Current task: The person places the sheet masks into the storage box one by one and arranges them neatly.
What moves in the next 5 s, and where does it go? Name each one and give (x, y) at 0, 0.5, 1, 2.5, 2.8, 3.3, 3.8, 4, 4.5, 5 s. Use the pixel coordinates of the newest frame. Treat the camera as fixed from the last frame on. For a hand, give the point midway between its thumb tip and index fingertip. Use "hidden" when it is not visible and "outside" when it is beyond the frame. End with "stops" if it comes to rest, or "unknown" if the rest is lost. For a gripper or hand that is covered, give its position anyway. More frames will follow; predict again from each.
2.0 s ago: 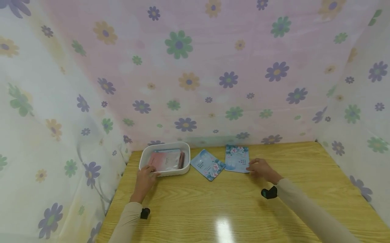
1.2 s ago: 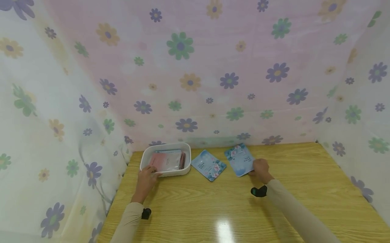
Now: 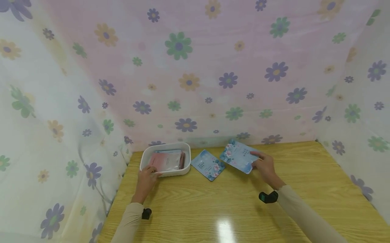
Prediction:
blue floral sheet mask packet: (239, 157) (229, 157) (219, 156) (184, 155) (179, 154) (173, 155) (167, 160) stops
right hand: (256, 158) (246, 157) (237, 154) (200, 151) (195, 150) (187, 151) (181, 157) (181, 159) (181, 156) (187, 153)

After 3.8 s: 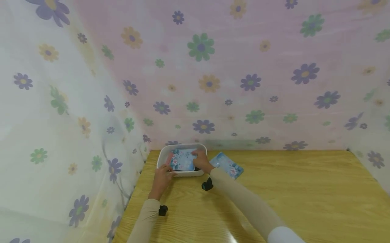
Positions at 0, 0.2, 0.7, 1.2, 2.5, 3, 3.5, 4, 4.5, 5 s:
blue floral sheet mask packet: (226, 167) (226, 167) (226, 167) (226, 167) (226, 167) (226, 167) (227, 169) (225, 168) (227, 169) (235, 173)
right hand: (197, 158) (197, 160) (197, 157) (204, 155) (235, 163) (244, 168) (241, 174) (235, 173) (240, 172) (247, 173)

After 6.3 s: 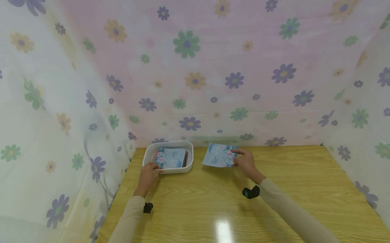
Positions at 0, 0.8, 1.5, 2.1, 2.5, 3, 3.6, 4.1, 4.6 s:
blue floral sheet mask packet: (221, 155) (214, 145) (202, 145) (188, 147) (181, 151) (173, 153) (167, 157) stops
right hand: (237, 156) (230, 145) (218, 144) (203, 145) (197, 148) (188, 150) (182, 158) (184, 162) unknown

